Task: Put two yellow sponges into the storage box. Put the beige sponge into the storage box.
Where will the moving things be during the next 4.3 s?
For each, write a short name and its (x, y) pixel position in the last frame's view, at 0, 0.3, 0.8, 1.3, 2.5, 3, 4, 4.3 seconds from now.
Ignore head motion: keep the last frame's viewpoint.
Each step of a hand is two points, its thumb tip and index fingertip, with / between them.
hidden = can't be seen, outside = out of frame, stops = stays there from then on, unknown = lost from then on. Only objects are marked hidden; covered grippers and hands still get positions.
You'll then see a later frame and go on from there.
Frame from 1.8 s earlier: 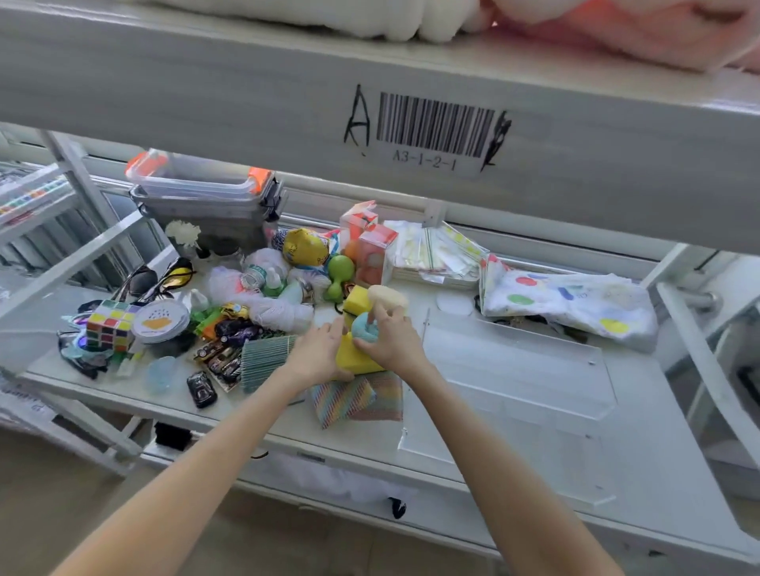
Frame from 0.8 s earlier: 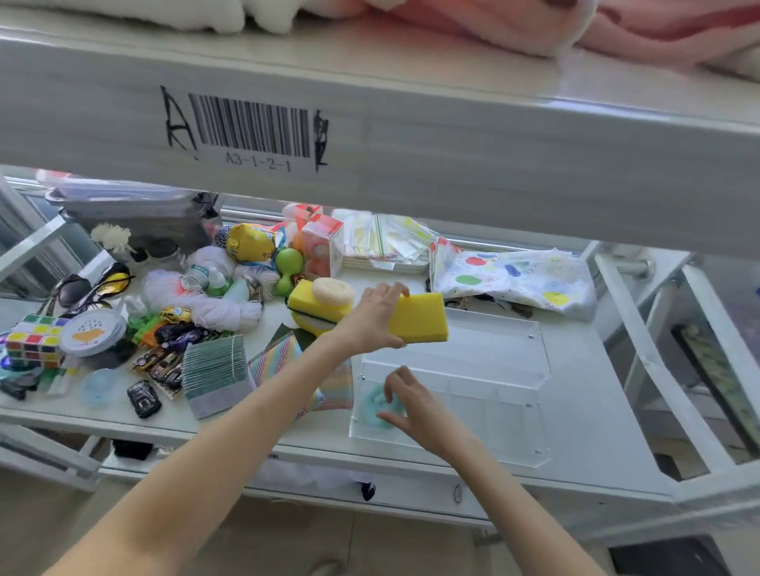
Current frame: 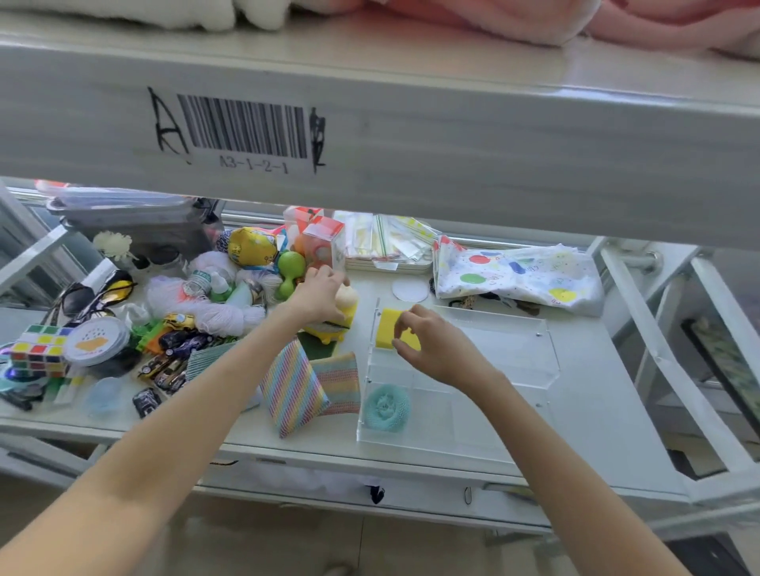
yellow rectangular sponge: (338, 317) (338, 317) (316, 309) (307, 288) (499, 350) (501, 354) (511, 349) (511, 349)
beige round mesh sponge: (343, 296) (343, 293) (309, 278) (285, 280) (452, 399) (446, 411) hidden hidden
yellow-rimmed oval scrubber: (325, 334) (325, 334) (325, 334) (325, 334) (325, 334) (325, 334) (301, 322) (296, 312)
bright rainbow striped sponge: (292, 387) (292, 387) (292, 387) (292, 387) (292, 387) (292, 387) (291, 405) (290, 406)
left hand: (346, 317)/(345, 281) (357, 308)/(348, 272) (322, 288)/(305, 263) (297, 287)/(278, 259) (464, 421)/(450, 370) (449, 435)/(443, 391) (288, 403)/(306, 345) (288, 404)/(305, 357)
right hand: (395, 338)/(399, 334) (354, 331)/(359, 327) (327, 320)/(332, 289) (307, 312)/(319, 279) (501, 353)/(502, 329) (481, 346)/(479, 331) (302, 345)/(301, 316) (300, 315)/(306, 298)

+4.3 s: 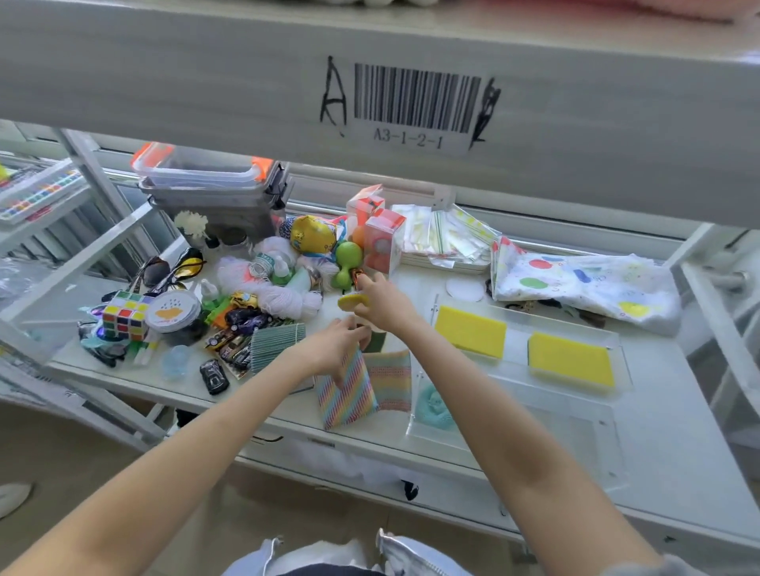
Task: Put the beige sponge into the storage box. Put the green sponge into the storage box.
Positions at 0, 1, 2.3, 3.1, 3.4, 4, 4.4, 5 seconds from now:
yellow-rimmed oval scrubber: (355, 302) (570, 429) (560, 426) stops
green and yellow wavy sponge: (373, 341) (373, 341) (373, 341) (352, 334) (346, 339) (385, 279) (560, 332) (593, 446)
bright rainbow striped sponge: (346, 392) (517, 363) (501, 334) (493, 331) stops
pastel rainbow striped sponge: (389, 380) (389, 380) (389, 380) (385, 389) (373, 401) (376, 350) (494, 367) (577, 361)
left hand: (343, 390)/(362, 346) (501, 333)/(500, 313) (466, 315)/(464, 298) (364, 409)/(386, 350) (355, 420)/(377, 363) (364, 382)/(382, 314) (477, 400)/(492, 325) (562, 396)/(570, 318)
right hand: (359, 305)/(365, 289) (574, 408)/(592, 401) (531, 343)/(537, 341) (372, 337)/(373, 324) (344, 354)/(354, 323) (392, 302)/(398, 265) (575, 363)/(576, 322) (632, 471)/(607, 433)

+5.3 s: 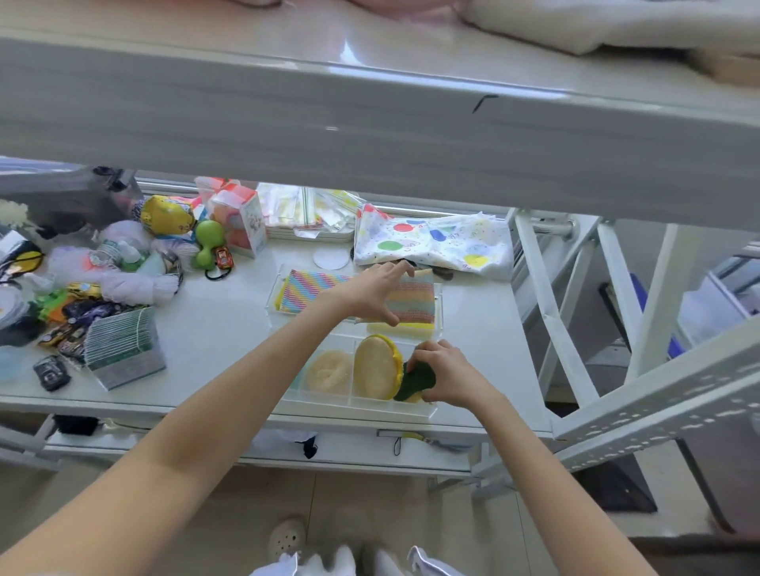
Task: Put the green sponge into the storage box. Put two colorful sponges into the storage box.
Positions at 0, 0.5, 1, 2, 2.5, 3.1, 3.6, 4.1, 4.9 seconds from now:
bright rainbow striped sponge: (308, 291) (308, 291) (327, 294) (318, 296) (306, 310) (300, 303) (309, 301) (323, 301) (343, 303)
pastel rainbow striped sponge: (408, 298) (403, 304) (388, 302) (374, 286) (306, 293) (314, 289) (320, 289) (332, 287) (351, 288)
left hand: (399, 324)/(412, 275) (396, 315)/(404, 290) (324, 310)/(335, 280) (314, 309)/(327, 277) (269, 279)/(287, 267) (289, 283)/(291, 273) (299, 275)/(300, 268) (317, 282)/(319, 275) (332, 277)/(336, 272)
right hand: (423, 393)/(409, 368) (424, 325)/(424, 313) (389, 319)/(378, 289) (376, 304)/(370, 262) (309, 310)/(302, 272) (323, 318)/(326, 271) (311, 313)/(329, 271) (345, 314)/(346, 270) (373, 319)/(353, 261)

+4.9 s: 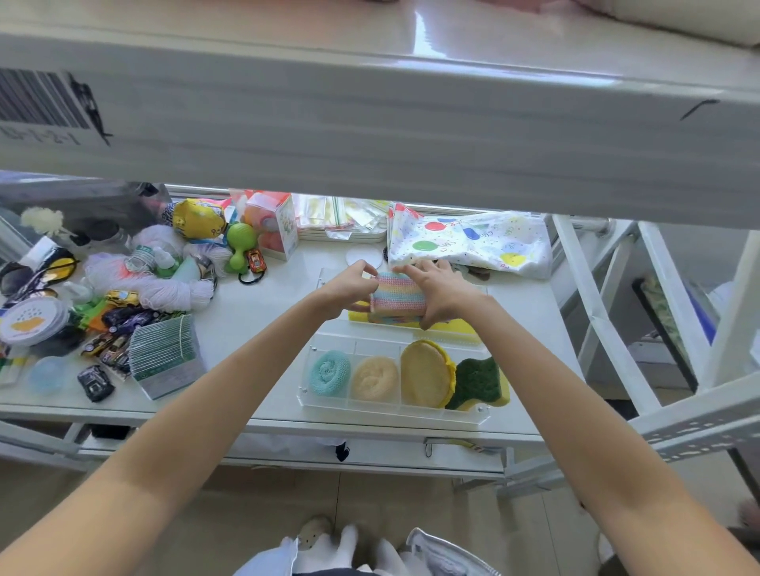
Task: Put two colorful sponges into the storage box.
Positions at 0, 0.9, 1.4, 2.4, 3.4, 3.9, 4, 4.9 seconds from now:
yellow rectangular sponge: (451, 325) (470, 314) (429, 289) (361, 295) stops
bright rainbow striped sponge: (397, 311) (495, 312) (492, 296) (421, 315) hidden hidden hidden hidden
pastel rainbow striped sponge: (399, 293) (497, 295) (495, 279) (423, 300) (412, 311) (415, 312) stops
left hand: (376, 282)/(378, 276) (440, 330)/(466, 292) (399, 306)/(416, 268) (342, 315)/(360, 281) stops
right hand: (420, 324)/(396, 264) (520, 327)/(506, 264) (513, 315)/(503, 248) (428, 336)/(420, 273) (403, 311)/(389, 298) (416, 318)/(397, 304) (413, 318)/(392, 305) (423, 313)/(399, 314)

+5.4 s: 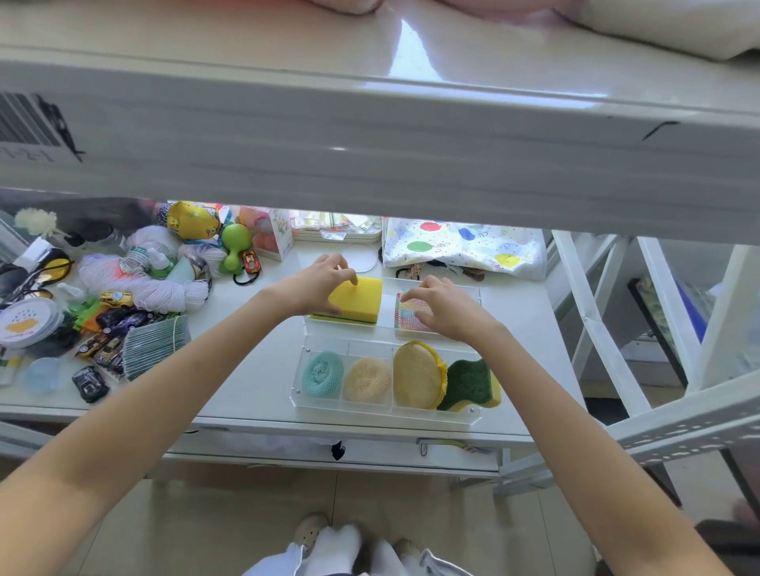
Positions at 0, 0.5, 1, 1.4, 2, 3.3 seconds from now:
pastel rainbow striped sponge: (418, 314) (434, 313) stops
left hand: (345, 312)/(356, 281) (330, 389)/(345, 356) stops
right hand: (415, 310)/(401, 296) (429, 367)/(421, 344) (440, 372)/(427, 352) (465, 401)/(462, 374) (391, 372)/(388, 347) (369, 387)/(353, 369)

